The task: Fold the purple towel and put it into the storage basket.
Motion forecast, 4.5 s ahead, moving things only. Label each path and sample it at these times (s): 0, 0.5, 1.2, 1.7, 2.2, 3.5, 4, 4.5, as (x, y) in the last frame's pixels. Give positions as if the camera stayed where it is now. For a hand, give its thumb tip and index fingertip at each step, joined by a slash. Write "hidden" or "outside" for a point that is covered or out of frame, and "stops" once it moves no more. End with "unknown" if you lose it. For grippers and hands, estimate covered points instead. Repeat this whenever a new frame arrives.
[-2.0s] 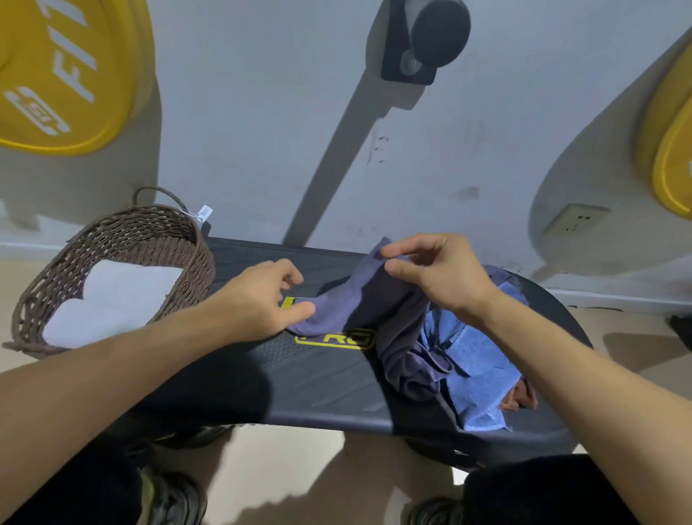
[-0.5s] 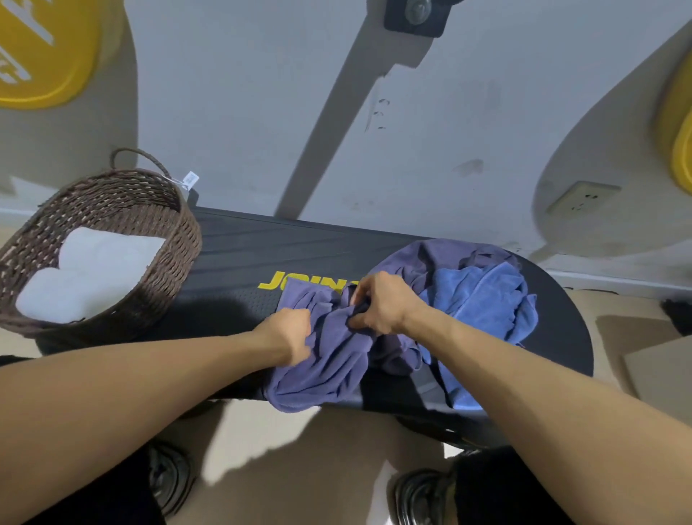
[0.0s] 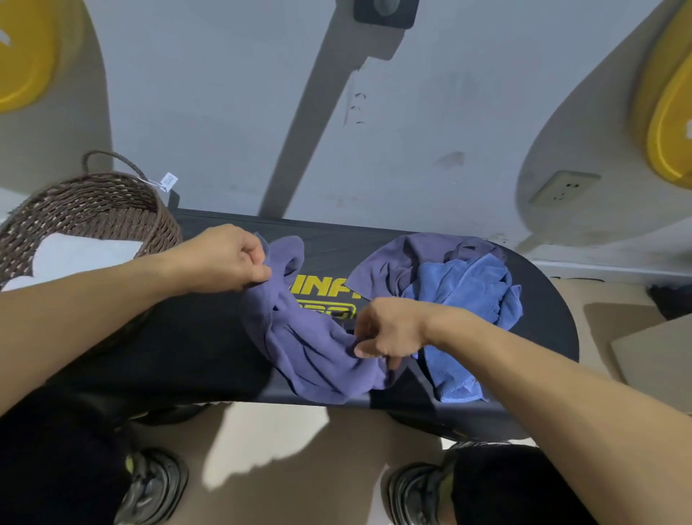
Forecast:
purple towel: (316, 346) (313, 355) (311, 345) (293, 336) (306, 310) (296, 303) (306, 321) (316, 321)
left hand: (265, 273)/(251, 275) (282, 264)/(287, 273) (294, 245)/(293, 236) (286, 227)/(300, 214) (229, 222)/(243, 186) (306, 377)/(308, 370) (265, 373)/(268, 361) (240, 322)/(247, 304)
right hand: (359, 347)/(365, 350) (294, 252)/(303, 258) (305, 248)/(303, 237) (302, 278)/(315, 278) (369, 285)/(388, 287) (345, 395)/(353, 360) (377, 351)/(379, 341) (386, 323)/(398, 321)

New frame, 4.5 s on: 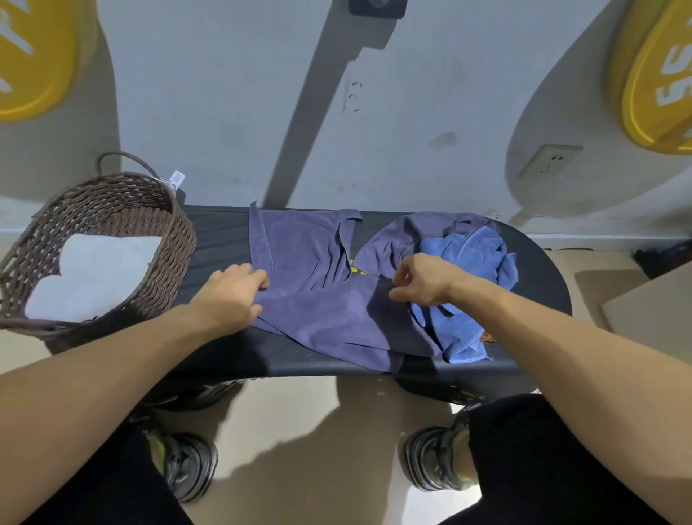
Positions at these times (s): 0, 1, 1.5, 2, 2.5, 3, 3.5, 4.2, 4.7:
purple towel: (330, 298) (334, 276) (323, 267) (339, 275) (333, 268) (321, 273) (302, 259) (306, 263) (309, 267)
left hand: (259, 304)/(264, 287) (347, 275)/(340, 283) (323, 215)/(295, 252) (337, 245)/(301, 268) (258, 258)/(262, 268) (247, 285)/(215, 286) (218, 207)/(202, 219) (265, 258)/(251, 259) (264, 325)/(244, 321)
right hand: (395, 293)/(406, 292) (344, 249)/(364, 258) (353, 211)/(364, 231) (381, 181)/(386, 237) (388, 182)/(411, 228) (391, 182)/(417, 213) (393, 177)/(412, 207) (356, 270)/(362, 264) (359, 324)/(365, 310)

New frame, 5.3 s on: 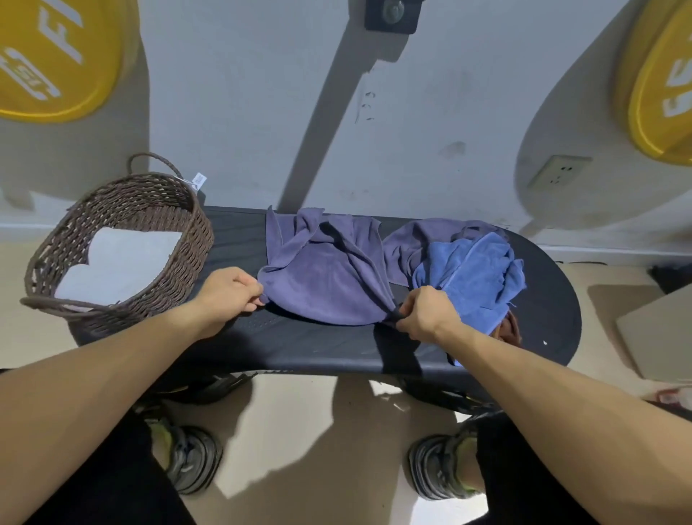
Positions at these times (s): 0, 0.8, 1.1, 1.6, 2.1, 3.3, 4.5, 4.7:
purple towel: (327, 271) (334, 323) (325, 328) (299, 319) (298, 319) (281, 317) (277, 313) (287, 316)
left hand: (257, 293)/(259, 293) (261, 384)/(260, 379) (262, 374)/(259, 377) (228, 360)/(223, 368) (224, 375)/(215, 379) (204, 375)/(198, 379) (254, 296)/(258, 267) (257, 301)/(259, 268)
right hand: (405, 325)/(404, 320) (352, 312)/(365, 324) (273, 264)/(287, 262) (259, 239)/(259, 236) (297, 274)/(282, 255) (246, 237)/(261, 240) (290, 313)/(316, 297) (325, 293)/(332, 293)

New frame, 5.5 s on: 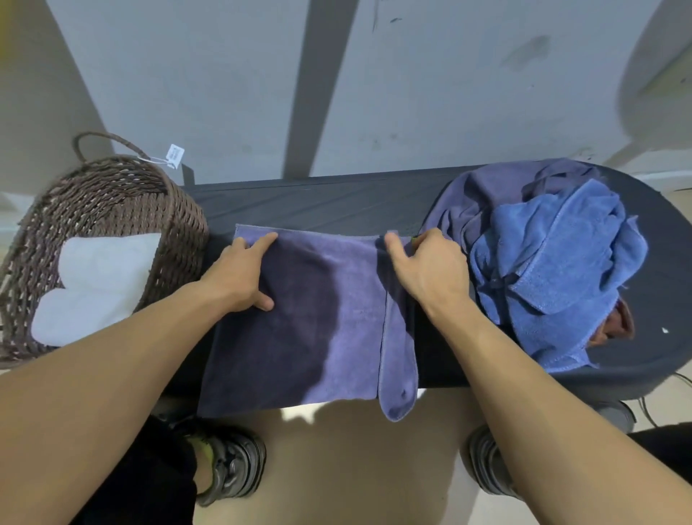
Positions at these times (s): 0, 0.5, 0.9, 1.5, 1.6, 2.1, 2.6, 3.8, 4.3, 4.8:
left hand: (272, 308)/(271, 232) (269, 239)/(269, 227) (257, 247)/(249, 234) (236, 228)/(235, 235) (230, 228)/(233, 236) (225, 224)/(238, 231) (226, 224)/(229, 222) (227, 379)/(204, 388) (222, 384)/(219, 394) (209, 406)/(204, 408)
right hand: (392, 234)/(418, 254) (411, 247)/(408, 231) (407, 255)/(406, 236) (398, 238)/(395, 231) (399, 231)/(393, 220) (391, 224)/(390, 217) (388, 218)/(406, 212) (430, 377)/(430, 399) (402, 397)/(411, 401) (423, 411)/(434, 413)

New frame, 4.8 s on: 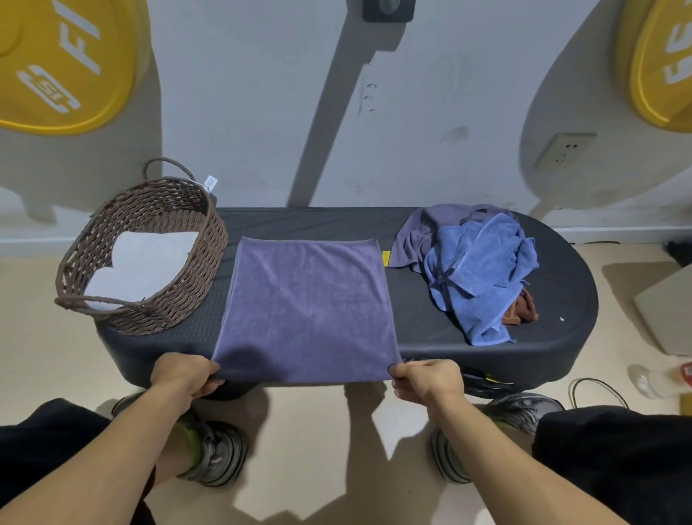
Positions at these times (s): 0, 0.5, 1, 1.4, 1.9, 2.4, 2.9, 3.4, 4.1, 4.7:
purple towel: (308, 311) (306, 301) (307, 287) (314, 230) (330, 217) (334, 183) (330, 154) (322, 275) (325, 287) (326, 292)
left hand: (215, 368)/(211, 370) (204, 338)/(220, 333) (219, 290)/(196, 321) (187, 186)/(203, 214) (222, 168)/(221, 182) (220, 119)/(214, 148) (215, 118)/(218, 127) (244, 323)/(234, 320) (249, 255)/(255, 262) (257, 263)/(265, 264)
right hand: (387, 372)/(397, 375) (410, 336)/(400, 308) (406, 289)/(411, 307) (437, 168)/(443, 196) (454, 135)/(446, 162) (453, 121)/(450, 150) (458, 118)/(437, 140) (400, 300)/(415, 319) (398, 244)/(401, 261) (401, 275)/(398, 277)

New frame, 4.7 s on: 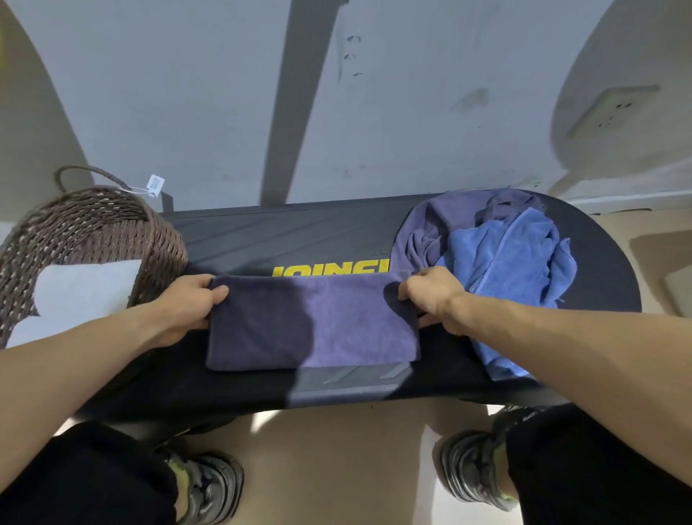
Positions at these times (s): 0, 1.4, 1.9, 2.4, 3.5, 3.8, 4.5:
purple towel: (314, 322) (320, 358) (327, 355) (328, 356) (269, 367) (270, 364) (280, 357)
left hand: (225, 289)/(235, 290) (228, 369)/(215, 391) (224, 337)/(215, 351) (311, 395)/(319, 351) (228, 358)/(218, 364) (236, 352)/(219, 362) (263, 346)/(247, 331)
right hand: (404, 296)/(401, 296) (427, 373)/(437, 371) (414, 350)/(436, 349) (389, 354)/(391, 339) (300, 378)/(296, 367) (297, 377)/(302, 363) (318, 352)/(319, 327)

